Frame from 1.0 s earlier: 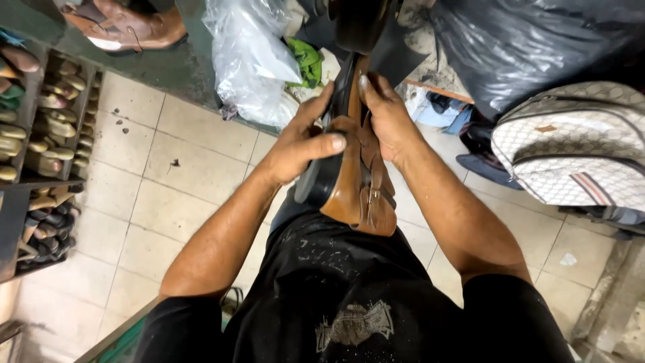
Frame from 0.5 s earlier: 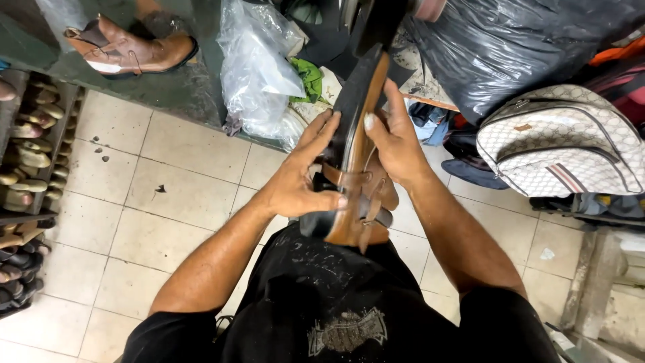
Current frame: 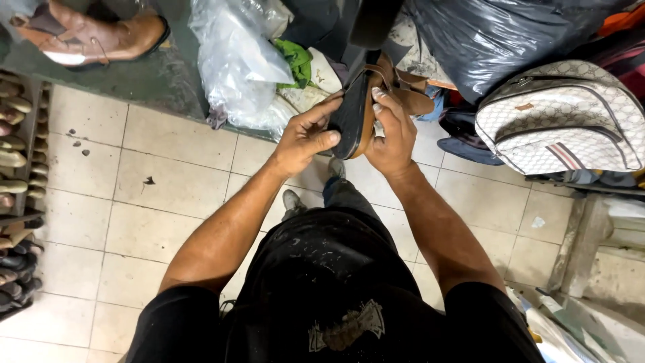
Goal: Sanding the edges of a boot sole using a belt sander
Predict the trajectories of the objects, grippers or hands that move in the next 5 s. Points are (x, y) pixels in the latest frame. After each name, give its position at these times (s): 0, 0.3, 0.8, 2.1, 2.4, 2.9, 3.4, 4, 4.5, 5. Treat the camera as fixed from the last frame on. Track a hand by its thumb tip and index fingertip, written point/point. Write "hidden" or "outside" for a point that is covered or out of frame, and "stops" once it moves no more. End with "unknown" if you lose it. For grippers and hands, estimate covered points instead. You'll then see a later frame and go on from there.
brown leather boot with buckle strap: (369, 103) (373, 84) (366, 82) (367, 77) (360, 81) (358, 100) (362, 128) (364, 123) (361, 125) (322, 171)
left hand: (341, 137)/(342, 99) (344, 122)/(343, 78) (347, 107)/(344, 71) (342, 91)/(346, 72) (341, 77)/(348, 69) (343, 80)/(346, 92) (345, 74)/(350, 72) (348, 47)/(352, 54) (346, 53)/(350, 60) (296, 140)/(288, 95)
right hand: (366, 112)/(375, 105) (373, 84)/(377, 82) (377, 70)/(378, 65) (380, 74)/(381, 48) (369, 85)/(379, 55) (359, 104)/(367, 62) (356, 97)/(356, 65) (364, 71)/(357, 58) (370, 77)/(362, 58) (327, 132)/(344, 71)

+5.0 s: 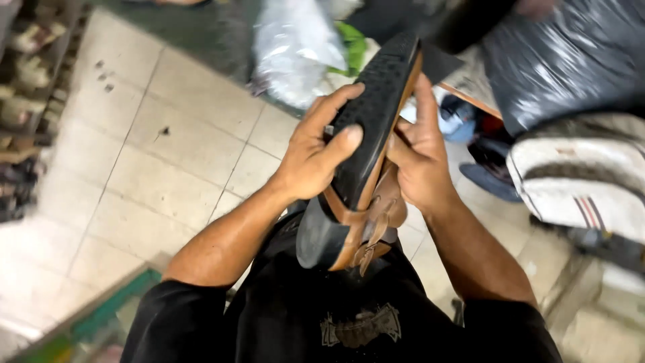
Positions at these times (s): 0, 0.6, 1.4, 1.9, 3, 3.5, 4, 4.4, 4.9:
brown leather boot with buckle strap: (368, 166) (137, 225) outside outside outside outside outside outside outside
left hand: (356, 130)/(357, 82) (125, 311)/(40, 289) outside outside outside outside outside outside outside
right hand: (382, 129)/(416, 73) (264, 200)/(212, 134) outside outside (200, 329)/(197, 331) (208, 354)/outside outside outside outside

